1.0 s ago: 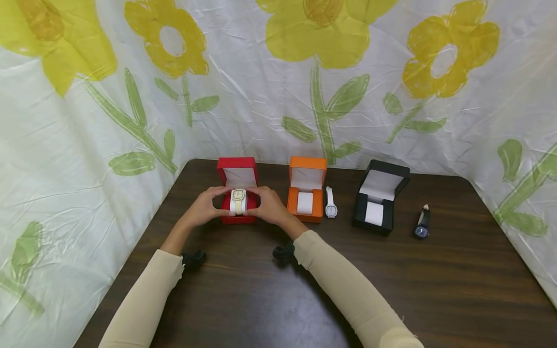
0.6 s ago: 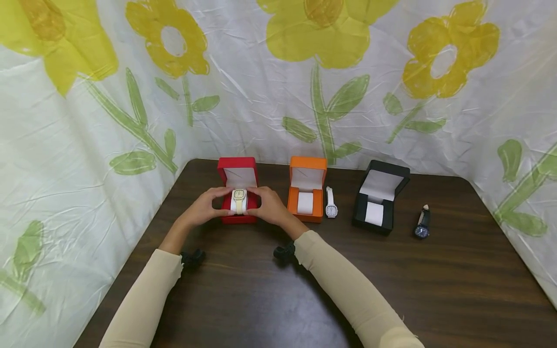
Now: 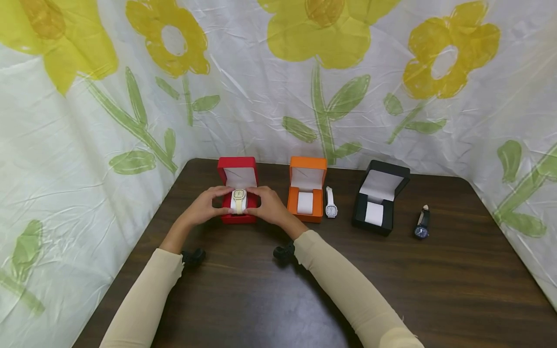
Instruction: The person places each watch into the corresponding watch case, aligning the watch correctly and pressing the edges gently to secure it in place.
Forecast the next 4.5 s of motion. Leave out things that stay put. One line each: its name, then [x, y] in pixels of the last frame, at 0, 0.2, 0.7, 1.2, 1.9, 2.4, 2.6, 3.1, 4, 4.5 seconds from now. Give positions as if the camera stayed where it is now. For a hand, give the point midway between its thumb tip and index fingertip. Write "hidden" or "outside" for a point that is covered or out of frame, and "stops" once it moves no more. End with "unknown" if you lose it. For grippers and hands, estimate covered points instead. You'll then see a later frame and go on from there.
right hand: [242, 200] [241, 201] [240, 200] [240, 200] [253, 174] [253, 156] [249, 155] [245, 159] [240, 166] [239, 175]

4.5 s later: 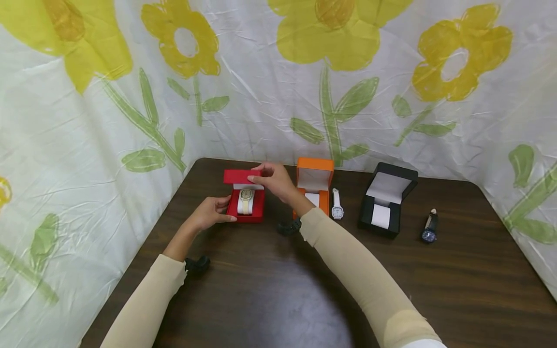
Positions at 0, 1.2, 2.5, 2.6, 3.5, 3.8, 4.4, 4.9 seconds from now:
left hand: [230, 207] [232, 211] [228, 202] [229, 200] [241, 181] [254, 181] [279, 187] [294, 197]
right hand: [246, 174] [244, 201] [247, 203] [248, 202] [275, 206] [286, 207] [308, 209] [324, 207]

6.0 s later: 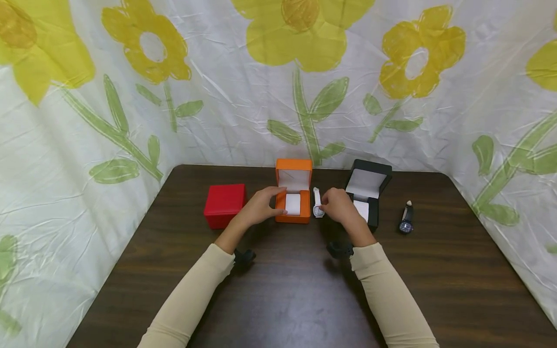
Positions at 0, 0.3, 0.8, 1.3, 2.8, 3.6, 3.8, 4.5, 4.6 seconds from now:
white wristwatch: [318, 209] [317, 208] [313, 209] [314, 209] [313, 195] [312, 195] [312, 194] [311, 188] [311, 188]
right hand: [317, 208] [318, 212] [313, 208] [314, 211] [313, 191] [312, 190] [312, 189] [313, 182] [312, 183]

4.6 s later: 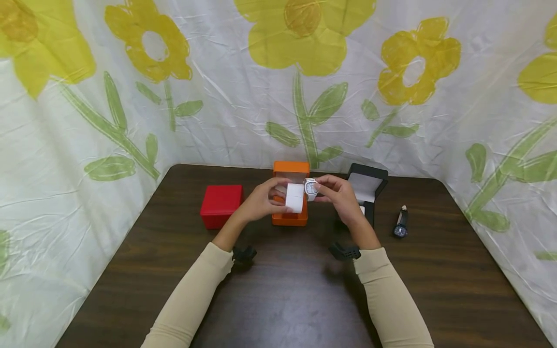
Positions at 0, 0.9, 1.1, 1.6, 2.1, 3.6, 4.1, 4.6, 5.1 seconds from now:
white wristwatch: [312, 189] [308, 190] [307, 189] [305, 189] [304, 188] [299, 187] stops
white watch cushion: [294, 197] [296, 193] [295, 191] [293, 188] stops
left hand: [288, 195] [291, 192] [290, 190] [287, 188] [286, 187] stops
right hand: [310, 185] [308, 186] [307, 186] [305, 186] [304, 186] [299, 186] [299, 186] [306, 181] [303, 186]

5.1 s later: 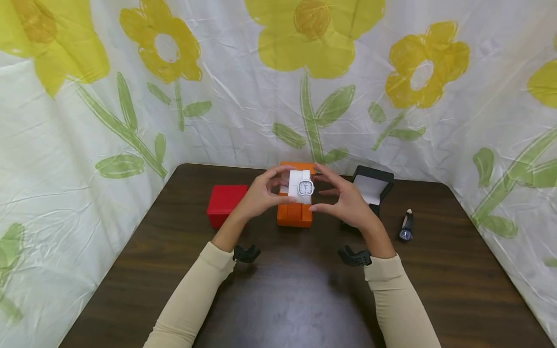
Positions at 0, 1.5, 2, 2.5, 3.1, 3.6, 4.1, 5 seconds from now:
white wristwatch: [305, 188] [312, 192] [315, 197] [320, 199] [317, 199] stops
white watch cushion: [298, 187] [303, 190] [307, 195] stops
left hand: [290, 184] [298, 190] [303, 196] stops
right hand: [309, 187] [313, 192] [316, 198] [316, 202] [316, 198] stops

